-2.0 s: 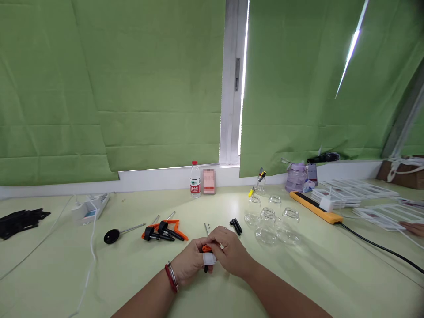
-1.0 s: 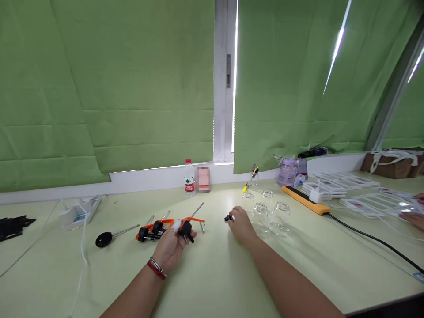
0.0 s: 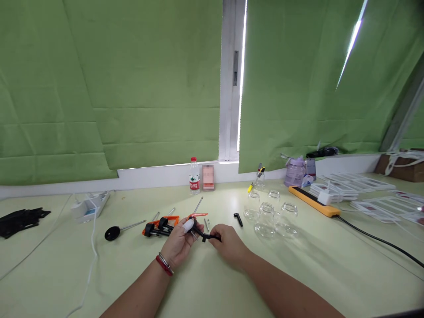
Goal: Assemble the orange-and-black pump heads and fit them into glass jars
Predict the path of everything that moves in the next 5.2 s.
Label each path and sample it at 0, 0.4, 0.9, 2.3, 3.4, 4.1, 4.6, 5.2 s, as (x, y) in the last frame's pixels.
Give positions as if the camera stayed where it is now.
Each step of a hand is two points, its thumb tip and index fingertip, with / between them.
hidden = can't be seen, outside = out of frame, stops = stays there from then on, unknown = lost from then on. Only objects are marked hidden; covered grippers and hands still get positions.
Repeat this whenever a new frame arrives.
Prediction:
orange-and-black pump head: (194, 224) (193, 224) (192, 225) (198, 221) (193, 238) (196, 238) (197, 234) (200, 225)
black plastic spout: (210, 237) (211, 235) (210, 237) (213, 242) (210, 246) (209, 247) (211, 244) (209, 239)
left hand: (194, 220)/(194, 220) (201, 225)/(199, 222) (205, 234)/(200, 224) (197, 229)/(200, 210) (201, 240)/(202, 240) (201, 244)/(203, 241) (204, 239)/(199, 216) (212, 253)/(203, 221)
right hand: (213, 239)/(212, 240) (212, 240)/(211, 238) (213, 243)/(210, 239) (208, 238)/(202, 236) (210, 241)/(206, 246) (206, 243)/(210, 251) (207, 239)/(209, 250) (207, 230)/(207, 240)

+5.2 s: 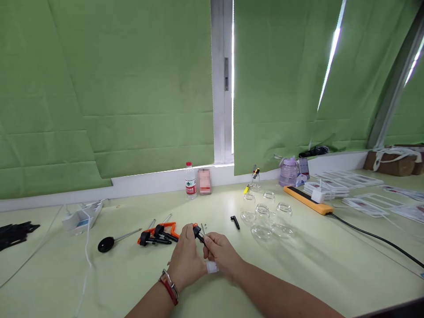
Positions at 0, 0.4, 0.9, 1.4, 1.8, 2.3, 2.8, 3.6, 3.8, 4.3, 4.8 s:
orange-and-black pump head: (196, 231) (198, 233) (200, 238) (199, 236) (200, 237) (199, 239) (198, 245) (190, 254) (190, 255) (196, 258) (197, 259)
black plastic spout: (205, 245) (207, 253) (207, 261) (208, 265) (210, 263) (211, 264) (205, 254) (189, 241) (189, 241) (194, 245) (195, 244)
left hand: (209, 259)/(199, 227) (208, 260)/(198, 225) (208, 264)/(202, 226) (214, 273)/(206, 225) (217, 274)/(211, 228) (221, 277)/(211, 229) (212, 262)/(202, 225) (192, 231)/(199, 236) (190, 230)/(198, 237) (196, 232)/(207, 244) (195, 228)/(208, 244)
right hand: (203, 236)/(204, 246) (200, 241)/(203, 248) (198, 246)/(201, 252) (197, 248)/(200, 252) (197, 248)/(202, 251) (196, 246)/(201, 252) (203, 235)/(204, 249) (209, 230)/(207, 234) (213, 235)/(212, 236) (201, 239)/(200, 239) (200, 245)/(197, 249)

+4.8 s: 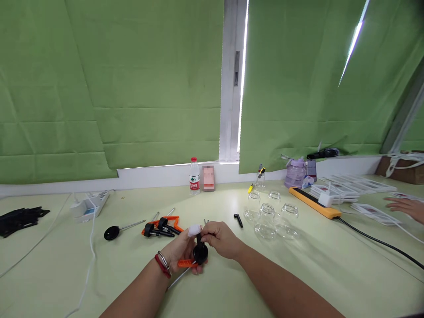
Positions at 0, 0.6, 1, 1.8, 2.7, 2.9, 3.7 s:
right hand: (204, 239)/(200, 243) (202, 240)/(202, 240) (201, 241)/(202, 239) (202, 242)/(200, 239) (202, 252)/(206, 239) stops

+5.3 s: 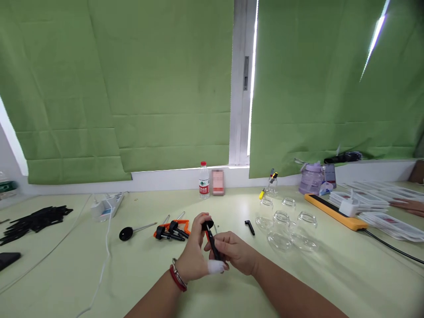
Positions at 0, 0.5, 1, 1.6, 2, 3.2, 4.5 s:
orange-and-black pump head: (207, 226) (197, 230) (140, 224) (151, 230) stops
black plastic spout: (215, 250) (216, 241) (190, 241) (162, 241) stops
black pump head with metal rod: (126, 233) (126, 233) (126, 233) (117, 231) (111, 229) (192, 224) (204, 233)
orange lever handle: (187, 228) (187, 228) (187, 228) (187, 228) (189, 232) (234, 217) (225, 234)
right hand: (215, 241)/(208, 253) (213, 245)/(212, 249) (212, 258)/(206, 251) (205, 255)/(195, 243) (202, 252)/(196, 246) (236, 226)/(235, 223) (223, 241)/(223, 243)

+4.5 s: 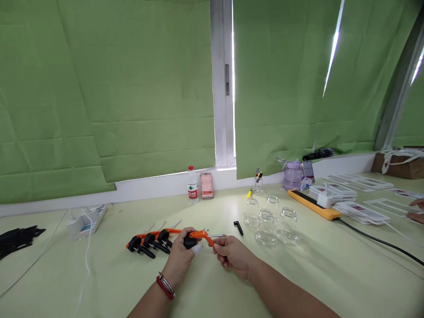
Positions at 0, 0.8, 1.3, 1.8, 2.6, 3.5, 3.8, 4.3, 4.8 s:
black pump head with metal rod: (190, 240) (186, 239) (189, 241) (196, 246) (208, 256) (209, 259) (207, 260) (203, 256) (203, 263)
orange lever handle: (208, 238) (197, 234) (199, 236) (204, 243) (216, 255) (206, 253) (201, 255) (199, 256) (197, 256)
small metal pin: (205, 235) (205, 235) (203, 249) (201, 273) (214, 237) (209, 240) hidden hidden hidden
left hand: (204, 245)/(197, 231) (185, 229)/(192, 229) (186, 229)/(193, 230) (195, 233)/(202, 234) (207, 241)/(214, 243) (210, 242)/(215, 248) (206, 240)/(212, 247) (203, 237)/(211, 240) (213, 260)/(213, 253)
right hand: (211, 246)/(212, 248) (214, 244)/(206, 239) (211, 272)/(206, 275) (199, 298)/(201, 303) (215, 230)/(214, 228) (210, 235)/(208, 234) (209, 244)/(203, 246) (209, 260)/(198, 256) (208, 260)/(195, 259)

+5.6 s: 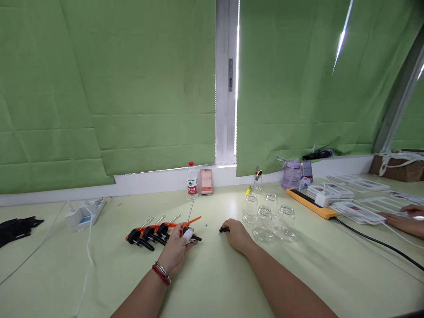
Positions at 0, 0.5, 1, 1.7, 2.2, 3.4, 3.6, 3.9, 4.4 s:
black plastic spout: (225, 230) (211, 240) (211, 240) (210, 241) (209, 241) (208, 259) stops
black pump head with metal rod: (187, 232) (189, 233) (192, 235) (191, 235) (192, 234) (201, 237) (201, 234) stops
left hand: (195, 228)/(191, 226) (196, 229)/(192, 228) (202, 240)/(198, 230) (200, 244)/(197, 231) (200, 242)/(194, 222) (214, 284)/(205, 219) (214, 279)/(203, 219) (213, 277)/(205, 219) (212, 268)/(206, 219)
right hand: (230, 232)/(222, 229) (213, 245)/(205, 236) (212, 245)/(205, 243) (211, 245)/(204, 244) (209, 247)/(198, 240) (202, 250)/(199, 254) (202, 249)/(199, 252) (203, 248)/(199, 250) (204, 244)/(200, 247)

